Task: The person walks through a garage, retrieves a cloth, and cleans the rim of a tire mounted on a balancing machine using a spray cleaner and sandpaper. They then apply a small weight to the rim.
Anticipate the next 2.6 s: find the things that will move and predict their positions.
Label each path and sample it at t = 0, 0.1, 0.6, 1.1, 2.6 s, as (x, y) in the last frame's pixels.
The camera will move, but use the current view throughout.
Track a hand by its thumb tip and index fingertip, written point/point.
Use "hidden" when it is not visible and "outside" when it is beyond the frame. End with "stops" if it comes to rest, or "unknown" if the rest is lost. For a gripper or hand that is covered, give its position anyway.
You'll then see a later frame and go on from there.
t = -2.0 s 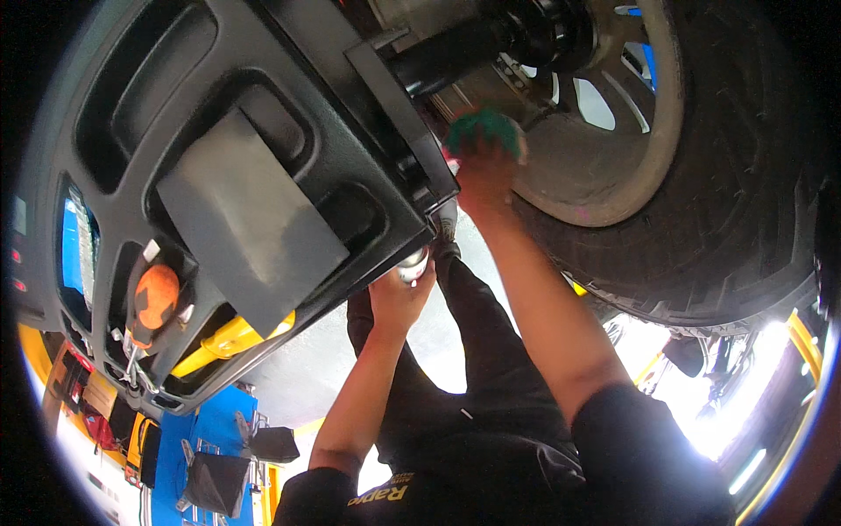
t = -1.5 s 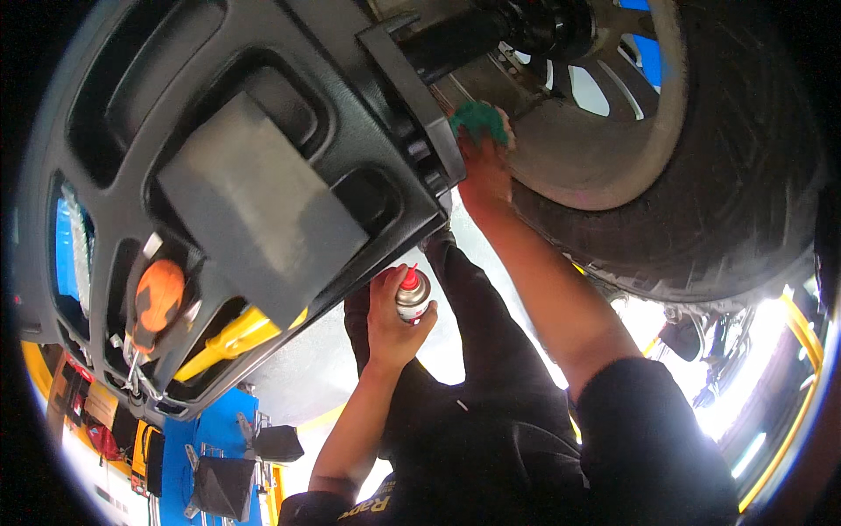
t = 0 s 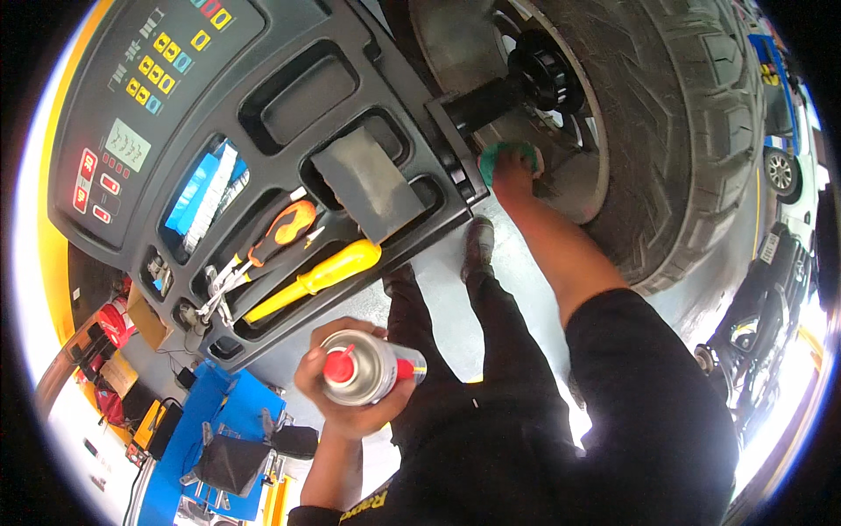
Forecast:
spray can with red nozzle: (371, 367) (360, 371) (235, 287) (212, 132) (246, 75)
multicolored cleaning cloth: (507, 160) (494, 142) (512, 293) (513, 279) (523, 315)
left hand: (417, 384)/(311, 347) (411, 389)/(283, 345) (239, 361)/(65, 236) (254, 128)/(98, 81) (386, 235)/(349, 219)
right hand: (496, 169)/(500, 151) (485, 153)/(490, 135) (506, 306)/(508, 292) (520, 294)/(524, 281) (550, 312)/(508, 288)

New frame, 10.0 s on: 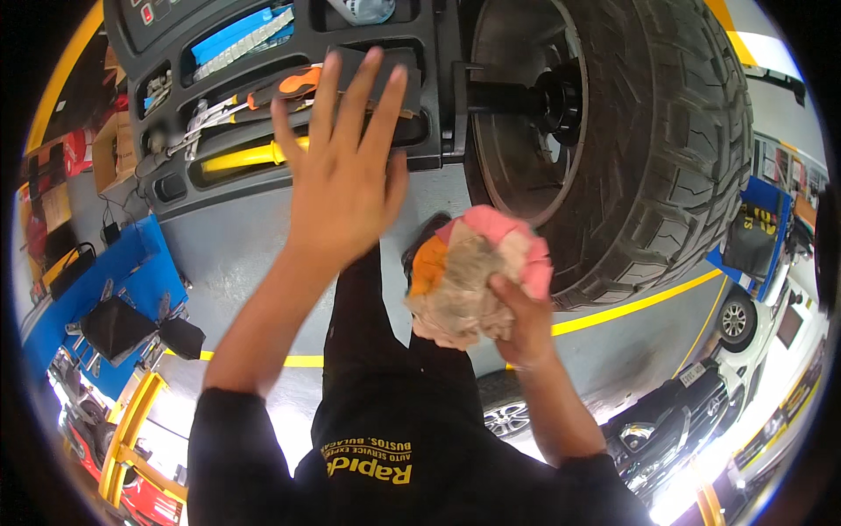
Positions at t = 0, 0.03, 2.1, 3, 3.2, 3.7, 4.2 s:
multicolored cleaning cloth: (474, 276) (465, 277) (499, 198) (318, 192) (227, 158) (202, 108) (205, 113)
left hand: (371, 146)/(391, 75) (377, 161)/(395, 88) (502, 208)/(504, 213) (195, 480)/(212, 481) outside unknown
right hand: (505, 278)/(514, 233) (481, 278)/(481, 242) (744, 152)/(752, 122) (356, 166)/(367, 116) (240, 109)/(283, 63) (235, 81)/(236, 49) (295, 23)/(289, 8)

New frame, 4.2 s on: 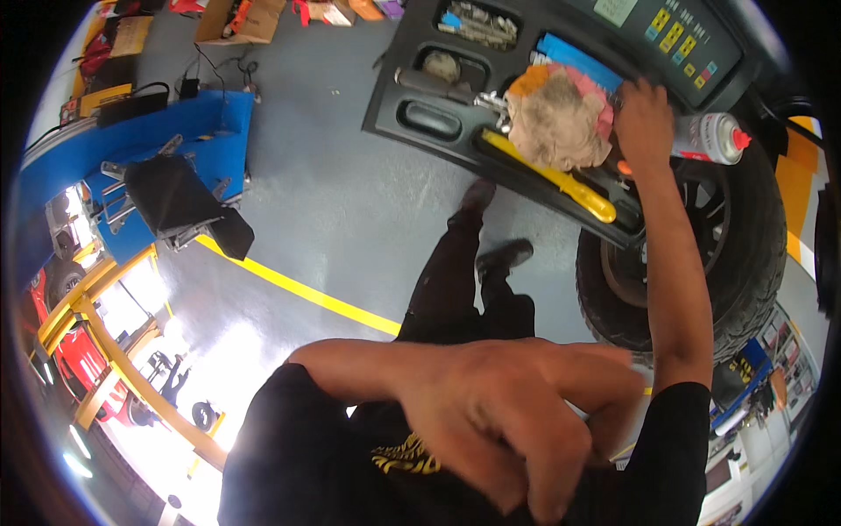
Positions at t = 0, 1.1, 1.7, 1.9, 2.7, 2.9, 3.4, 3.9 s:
left hand: outside/(541, 523) (657, 380)/(653, 349) (638, 414)/(649, 381) (640, 407)/(642, 379) (635, 402)/(636, 383) (633, 400)/(632, 382) (630, 390)/(627, 379) (645, 385)/(647, 372)
right hand: (624, 106)/(624, 89) (655, 413)/(653, 396) (644, 420)/(648, 399) (642, 420)/(646, 401) (637, 415)/(639, 397) (636, 414)/(638, 395) (635, 405)/(636, 392) (641, 402)/(638, 391)

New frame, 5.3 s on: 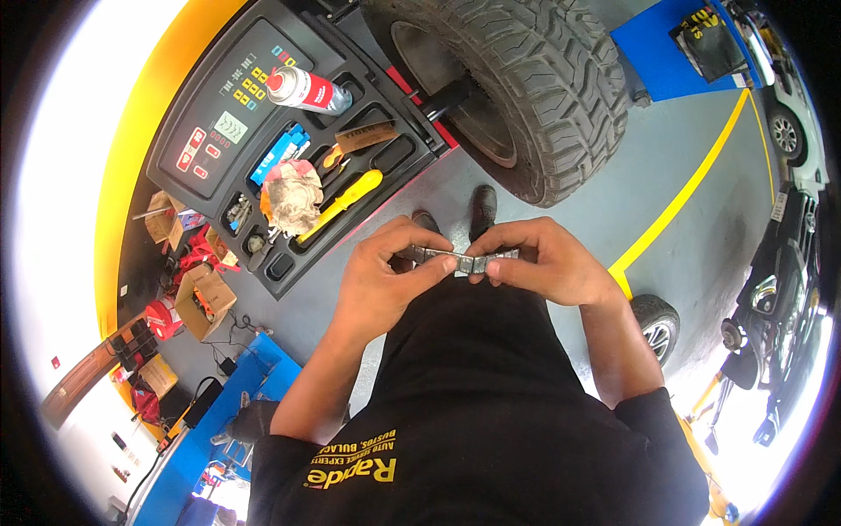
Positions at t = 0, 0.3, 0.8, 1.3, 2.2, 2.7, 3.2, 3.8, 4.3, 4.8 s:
strip of adhesive wheel weights: (464, 263) (468, 263) (463, 262) (453, 261) (379, 294) (345, 300) (456, 250) (493, 152) hidden hidden
left hand: (452, 266)/(444, 253) (462, 274)/(450, 256) (458, 273)/(451, 259) (450, 275)/(442, 267) (371, 295)/(382, 300) (335, 286)/(349, 282) (450, 232)/(457, 232) (477, 142)/(480, 142) (489, 140)/(486, 141) (488, 145)/(491, 140)
right hand: (488, 273)/(472, 261) (480, 274)/(468, 255) (475, 268)/(474, 252) (462, 271)/(467, 253) (476, 212)/(490, 210) (297, 168)/(290, 160) (601, 48)/(596, 45) (493, 191)/(489, 181) (507, 155)/(515, 151) (505, 139)/(510, 139)

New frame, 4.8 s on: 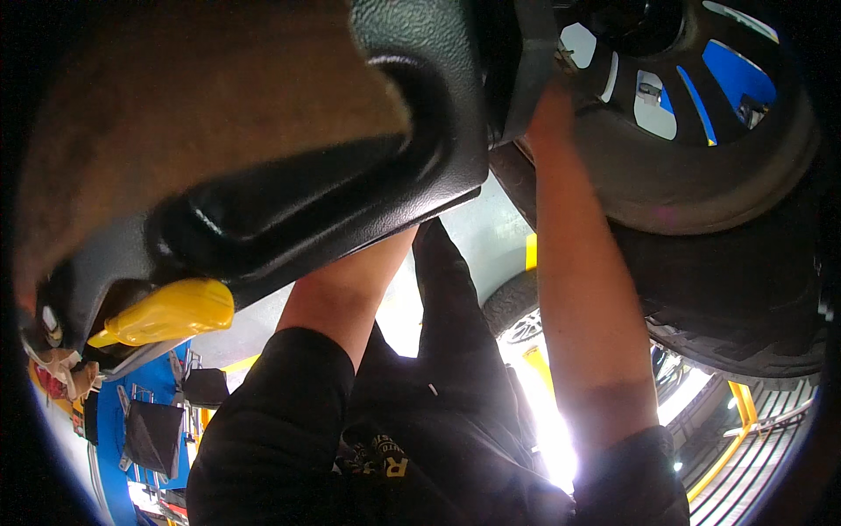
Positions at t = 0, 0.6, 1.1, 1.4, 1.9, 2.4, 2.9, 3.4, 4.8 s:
strip of adhesive wheel weights: hidden hidden hidden hidden (491, 87) (493, 102) (495, 119) (498, 141) (502, 244)
left hand: (472, 72)/(482, 66) (495, 75)/(480, 67) (475, 77)/(482, 71) (478, 79)/(470, 67) (486, 78)/(473, 66) (471, 67)/(473, 68) (472, 67)/(477, 65) (473, 124)/(476, 116) (477, 224)/(469, 202)
right hand: (525, 89)/(529, 90) (521, 95)/(527, 96) (520, 111)/(527, 100) (507, 103)/(518, 100) (500, 95)/(511, 85) (504, 96)/(511, 89) (503, 90)/(509, 86) (506, 124)/(497, 118) (522, 234)/(487, 225)

